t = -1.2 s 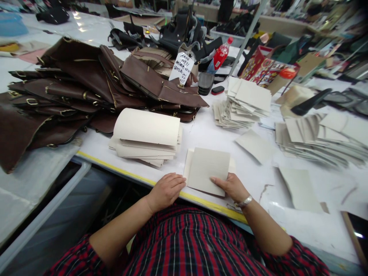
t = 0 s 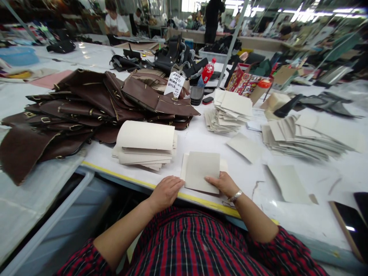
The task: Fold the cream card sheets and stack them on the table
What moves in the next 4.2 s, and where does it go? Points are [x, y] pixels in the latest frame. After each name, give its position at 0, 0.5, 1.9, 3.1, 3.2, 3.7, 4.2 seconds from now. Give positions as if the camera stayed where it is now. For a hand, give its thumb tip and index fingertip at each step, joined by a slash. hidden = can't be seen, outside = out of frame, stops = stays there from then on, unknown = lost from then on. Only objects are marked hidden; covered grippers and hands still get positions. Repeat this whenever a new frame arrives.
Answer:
left hand: [177, 190]/[186, 184] [185, 191]/[188, 188] [190, 189]/[189, 189] [191, 179]/[189, 163] [191, 180]/[189, 163] [192, 183]/[192, 165] [191, 178]/[193, 166]
right hand: [207, 178]/[205, 175] [207, 178]/[205, 174] [214, 182]/[219, 184] [212, 165]/[217, 169] [212, 164]/[217, 169] [211, 165]/[216, 169] [212, 165]/[212, 157]

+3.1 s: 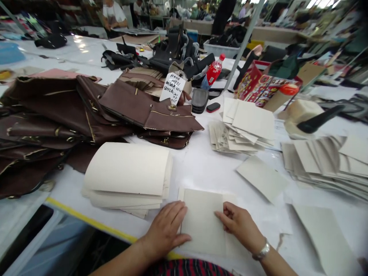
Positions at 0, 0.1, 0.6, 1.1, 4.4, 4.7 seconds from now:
grey-cream square card: [203, 221] [203, 222] [204, 225] [197, 224] outside outside
grey-cream square card: [262, 178] [262, 178] [262, 178] [262, 178] [262, 175] [258, 171]
cream rectangular sheet: [128, 169] [128, 169] [128, 169] [128, 169] [214, 226] [217, 219]
left hand: [188, 238]/[186, 210] [188, 239]/[186, 210] [189, 242]/[191, 210] [188, 230]/[192, 209] [216, 273]/[233, 267] [227, 257]/[228, 233]
right hand: [219, 212]/[226, 220] [218, 211]/[226, 219] [216, 210]/[224, 217] [219, 211]/[218, 198] [281, 199]/[287, 189] [270, 192]/[265, 188]

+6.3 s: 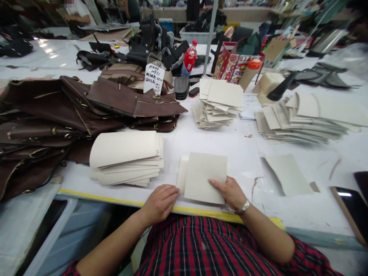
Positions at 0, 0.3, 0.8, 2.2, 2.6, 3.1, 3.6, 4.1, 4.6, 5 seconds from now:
left hand: [172, 201]/[181, 195] [173, 203]/[181, 195] [173, 203]/[180, 196] [173, 204]/[179, 196] [174, 204]/[182, 196] [184, 201]/[180, 199] [187, 198]/[181, 199] [190, 198]/[184, 197] [203, 198]/[201, 196] [203, 196]/[198, 193]
right hand: [212, 180]/[209, 176] [207, 179]/[206, 176] [203, 180]/[204, 177] [203, 181]/[203, 177] [204, 181]/[204, 176] [203, 181]/[203, 176] [211, 187]/[214, 184] [210, 186]/[214, 184] [211, 186]/[213, 184] [210, 183]/[211, 182]

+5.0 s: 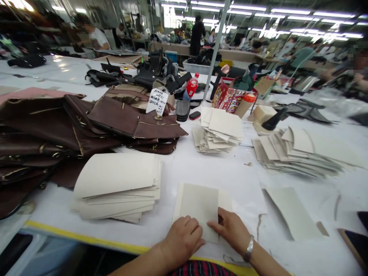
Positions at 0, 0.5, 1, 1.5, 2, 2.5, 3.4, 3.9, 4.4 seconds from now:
grey-cream square card: [199, 211] [199, 209] [199, 203] [199, 203] [200, 207] [198, 202] [199, 202] [199, 199] [198, 206]
left hand: [203, 240]/[198, 236] [191, 227]/[185, 206] [191, 233]/[183, 207] [189, 234]/[183, 205] [189, 234]/[180, 202] [190, 229]/[181, 214] [189, 227]/[188, 206] unknown
right hand: [212, 222]/[213, 220] [211, 220]/[212, 218] [212, 198]/[209, 190] [209, 193]/[205, 192] [214, 201]/[210, 203] [208, 193]/[207, 196] [209, 193]/[215, 199] [213, 189]/[216, 195] [213, 188]/[218, 194]

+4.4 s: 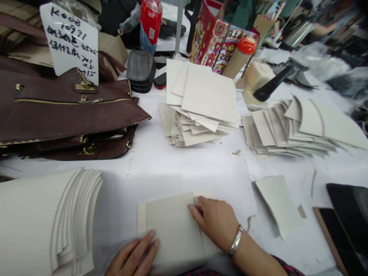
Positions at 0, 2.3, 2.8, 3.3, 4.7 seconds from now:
grey-cream square card: [173, 232] [357, 123] [333, 121] stops
cream rectangular sheet: [142, 219] outside [318, 117] stops
grey-cream square card: [279, 204] [279, 204] [275, 198] [272, 193] [206, 236]
cream rectangular sheet: [29, 222] [29, 222] [24, 200] [136, 210] [144, 244]
right hand: [193, 204]/[200, 210] outside unknown

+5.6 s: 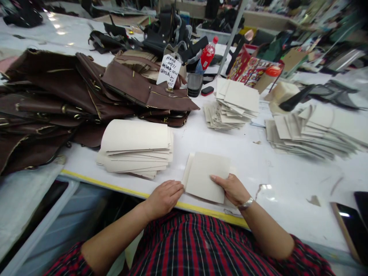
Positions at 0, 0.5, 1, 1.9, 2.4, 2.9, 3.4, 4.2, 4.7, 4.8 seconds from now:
left hand: [177, 197]/[185, 191] [177, 198]/[185, 191] [179, 199]/[187, 192] [189, 194]/[188, 192] [189, 193]/[190, 191] [214, 212]/[223, 204] [211, 212]/[218, 200] [208, 188]/[213, 170] [209, 187]/[203, 169] [205, 178]/[200, 163]
right hand: [214, 177]/[211, 171] [212, 178]/[210, 172] [211, 177]/[210, 172] [214, 185]/[213, 177] [215, 186]/[218, 181] [214, 186]/[218, 182] [223, 172]/[225, 175] [218, 169]/[223, 173] [219, 162]/[217, 162] [220, 162]/[216, 163]

